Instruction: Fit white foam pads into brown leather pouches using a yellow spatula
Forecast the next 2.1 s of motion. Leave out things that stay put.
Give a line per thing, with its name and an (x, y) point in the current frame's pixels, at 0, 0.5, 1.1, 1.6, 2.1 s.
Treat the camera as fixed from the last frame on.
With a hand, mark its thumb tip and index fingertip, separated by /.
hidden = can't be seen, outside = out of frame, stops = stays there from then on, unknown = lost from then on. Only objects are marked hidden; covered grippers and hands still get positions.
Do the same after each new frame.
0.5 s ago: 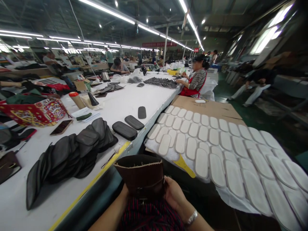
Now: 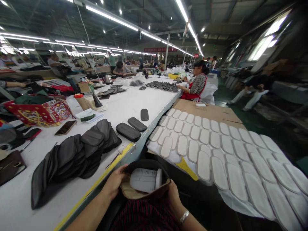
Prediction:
brown leather pouch: (144, 186) (148, 181) (150, 181) (149, 189) (149, 178)
white oval plastic form with metal hinge: (145, 180) (147, 176) (151, 174) (150, 184) (150, 174)
left hand: (130, 176)/(131, 164) (135, 168)/(136, 167) (137, 169)/(137, 171) (132, 176)/(136, 175) (140, 164)/(139, 168)

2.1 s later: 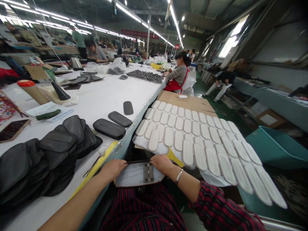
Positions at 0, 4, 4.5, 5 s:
brown leather pouch: (140, 178) (139, 185) (140, 183) (138, 182)
right hand: (151, 162)/(153, 165) (167, 179)/(168, 186) (166, 176)/(167, 184) (164, 178)/(167, 185)

